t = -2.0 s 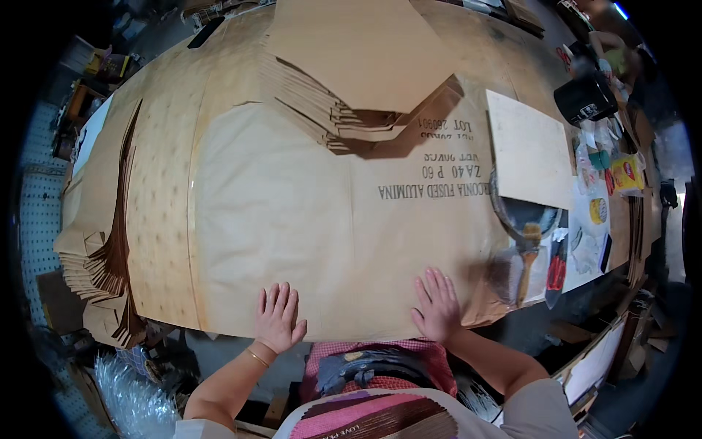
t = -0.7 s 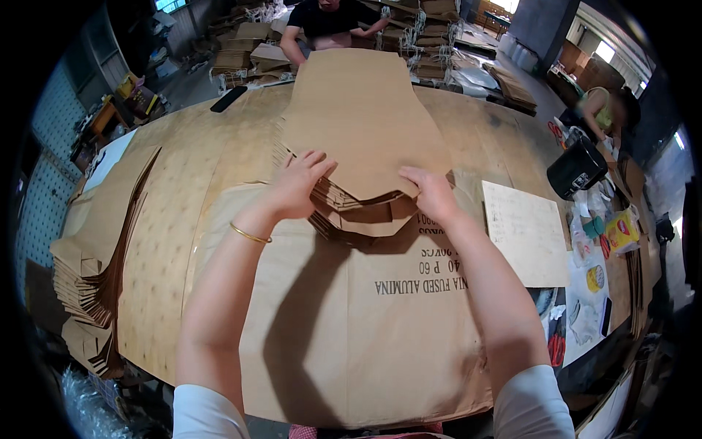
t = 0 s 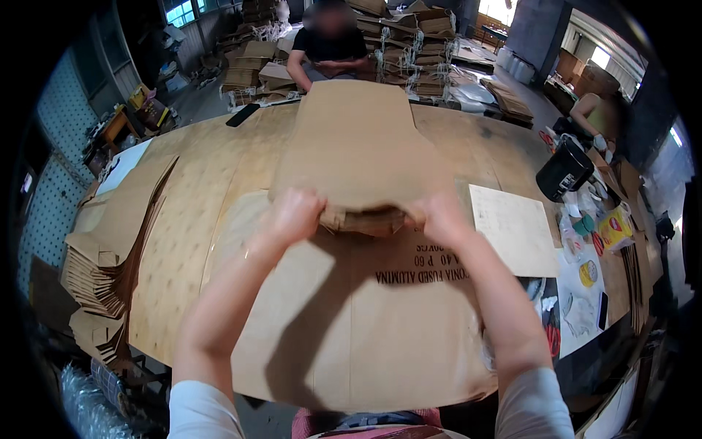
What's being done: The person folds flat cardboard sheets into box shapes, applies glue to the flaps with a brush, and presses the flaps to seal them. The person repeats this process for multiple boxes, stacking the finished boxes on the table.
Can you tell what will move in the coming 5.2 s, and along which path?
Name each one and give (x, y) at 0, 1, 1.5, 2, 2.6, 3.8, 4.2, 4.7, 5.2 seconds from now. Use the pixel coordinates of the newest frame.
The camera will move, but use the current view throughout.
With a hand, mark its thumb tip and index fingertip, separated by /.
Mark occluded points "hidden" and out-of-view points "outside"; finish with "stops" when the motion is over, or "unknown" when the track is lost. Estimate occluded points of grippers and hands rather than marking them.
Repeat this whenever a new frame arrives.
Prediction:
stack of flat brown paper bags: (362, 170) (352, 298) (357, 415) stops
brown paper bag with folded flaps: (362, 151) (350, 282) (354, 297) (353, 254) (356, 272) (357, 276) (356, 279) stops
left hand: (310, 212)/(312, 212) (265, 344)/(258, 329) (270, 374)/(265, 352) (280, 352)/(255, 320) (321, 335)/(310, 317) (329, 341)/(317, 309) (331, 330)/(316, 307) (335, 331)/(321, 307) (304, 333)/(317, 312)
right hand: (422, 224)/(407, 217) (426, 329)/(450, 312) (313, 343)/(315, 333) (512, 306)/(508, 302) (403, 333)/(410, 312) (410, 324)/(406, 312) (385, 349)/(382, 336) (356, 346)/(349, 328) (333, 338)/(338, 336)

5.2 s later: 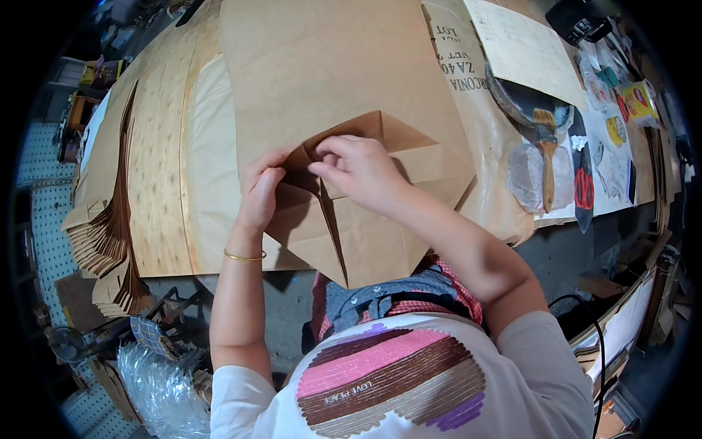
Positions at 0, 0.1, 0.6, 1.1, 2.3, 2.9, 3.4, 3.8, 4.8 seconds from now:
brown paper bag with folded flaps: (335, 101) (338, 99) (326, 102) (335, 105) (338, 100) (343, 87) (347, 83) (346, 80) (330, 106)
wooden-handled glue brush: (546, 151) (546, 151) (546, 151) (546, 151) (546, 151) (546, 151) (552, 170) (561, 111) (355, 174)
left hand: (285, 172)/(297, 144) (285, 168)/(299, 141) (325, 127)/(314, 123) (361, 218)/(362, 213) (307, 222)/(319, 190) (328, 240)/(316, 190) (320, 250)/(313, 196) (313, 261)/(305, 208) (343, 244)/(310, 152)
right hand: (318, 167)/(325, 165) (306, 173)/(319, 173) (358, 163)/(358, 156) (401, 201)/(392, 185) (423, 219)/(423, 208) (544, 196)/(536, 171) (556, 189)/(550, 174) (557, 102)/(556, 106) (332, 180)/(333, 182)

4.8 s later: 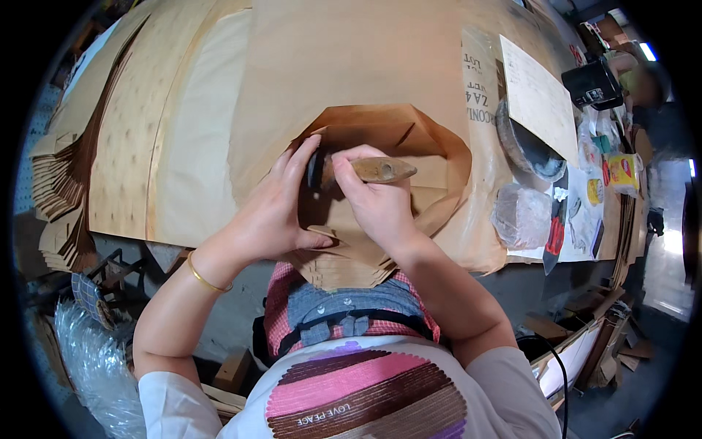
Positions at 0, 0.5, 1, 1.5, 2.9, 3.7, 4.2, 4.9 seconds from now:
brown paper bag with folded flaps: (353, 93) (349, 96) (342, 98) (349, 99) (349, 108) (354, 104) stops
wooden-handled glue brush: (360, 170) (449, 210) (380, 193) (376, 194) (399, 130) (405, 249) (322, 229) (397, 270)
left hand: (324, 241)/(317, 134) (319, 234)/(312, 159) (306, 236)/(296, 202) (305, 174)/(297, 170) (313, 206)/(301, 160) (311, 172)/(317, 129) (308, 149)/(317, 130) (308, 149)/(314, 132)
right hand: (333, 170)/(333, 173) (441, 200)/(442, 203) (386, 204)/(379, 186) (363, 191)/(363, 191) (433, 139)/(409, 127) (413, 266)/(401, 249) (339, 241)/(321, 224) (397, 280)/(395, 268)

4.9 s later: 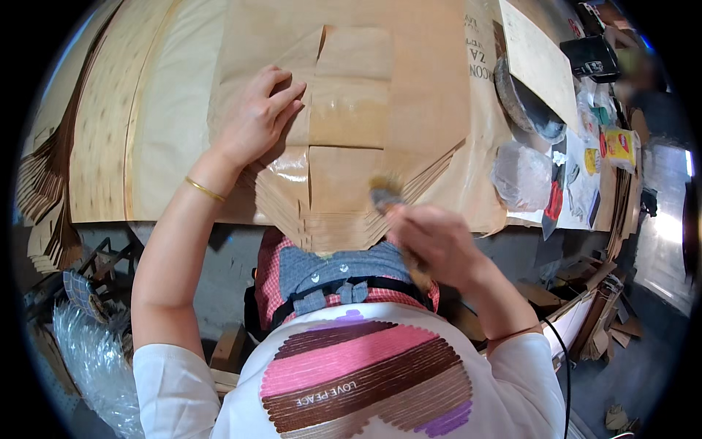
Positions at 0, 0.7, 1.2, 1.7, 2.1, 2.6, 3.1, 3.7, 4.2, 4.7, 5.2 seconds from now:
brown paper bag with folded flaps: (346, 71) (346, 71) (346, 71) (346, 71) (346, 71) (344, 50) (344, 58) (342, 53) (343, 46) (331, 27) (147, 57)
wooden-handled glue brush: (398, 227) (431, 78) (327, 67) (459, 130) (534, 145) (535, 152) stops
left hand: (294, 102)/(301, 84) (289, 134)/(305, 109) (297, 136)/(292, 120) (284, 134)/(283, 118) (268, 119)/(276, 93) (262, 132)/(271, 112) (277, 200)/(293, 167) (286, 134)/(270, 140) (309, 134)/(295, 113) (354, 158)/(353, 112) (136, 170)/(132, 150)
right hand: (397, 239)/(394, 226) (421, 74)/(423, 77) (322, 62)/(326, 65) (473, 122)/(469, 96) (500, 168)/(501, 149) (429, 147)/(418, 125) (432, 201)/(422, 175) (403, 148)/(411, 150) (381, 140)/(402, 124) (393, 149)/(428, 96) (377, 134)/(375, 109)

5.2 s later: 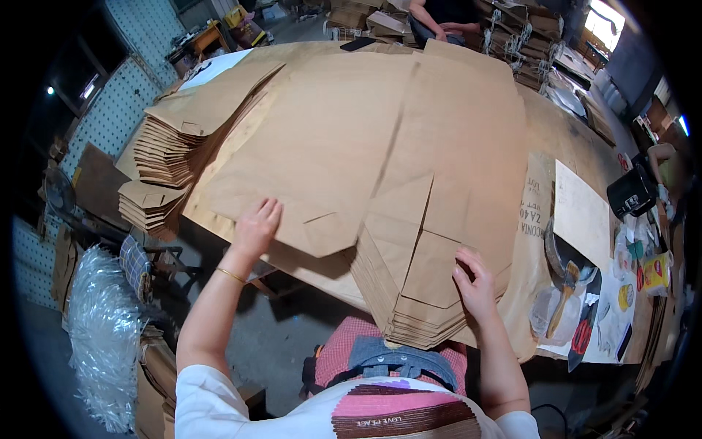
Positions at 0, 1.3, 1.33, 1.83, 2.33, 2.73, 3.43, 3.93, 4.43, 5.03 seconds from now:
brown paper bag with folded flaps: (448, 192) (447, 216) (447, 217) (448, 214) (453, 216) (452, 217) (444, 222) (450, 218) (453, 204) (450, 202)
left hand: (277, 221)/(281, 206) (373, 239)/(377, 237) (373, 240)/(375, 238) (394, 287)/(389, 235) (423, 239)/(417, 217) (399, 222)/(409, 221) (436, 221)/(437, 217) (374, 282)/(389, 259) (394, 260)/(407, 245) (396, 259)/(391, 258)
right hand: (456, 271)/(458, 254) (494, 273)/(489, 265) (494, 275)/(486, 265) (450, 301)/(480, 259) (491, 257)/(492, 248) (410, 253)/(417, 255) (452, 307)/(460, 289) (488, 299)/(489, 277) (492, 298)/(491, 287) (472, 266)/(477, 260)

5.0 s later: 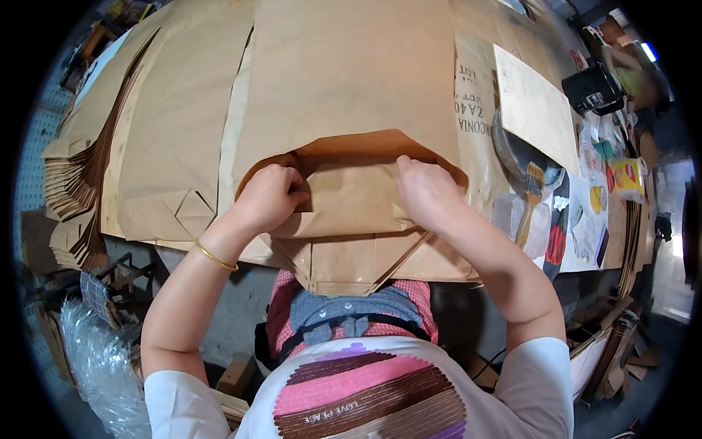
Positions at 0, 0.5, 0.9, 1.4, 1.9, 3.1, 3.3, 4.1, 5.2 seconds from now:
brown paper bag with folded flaps: (351, 110) (368, 94) (372, 88) (375, 92) (348, 108) (341, 113) (346, 112) (349, 116) (349, 121)
wooden-handled glue brush: (530, 201) (530, 201) (550, 168) (571, 179) (363, 171) (421, 178) (435, 187) (455, 159) (379, 210)
left hand: (302, 198)/(296, 197) (306, 246)/(311, 208) (300, 253)/(298, 191) (310, 257)/(309, 158) (315, 238)/(312, 139) (310, 217)/(296, 206) (307, 187)/(303, 188) (313, 174)/(318, 175) (310, 195)/(309, 154)
right hand: (402, 182)/(408, 174) (529, 241)/(523, 222) (550, 161)/(550, 165) (575, 175)/(570, 173) (338, 163)/(338, 170) (412, 180)/(409, 174) (429, 187)/(430, 179) (477, 166)/(462, 158) (393, 201)/(379, 192)

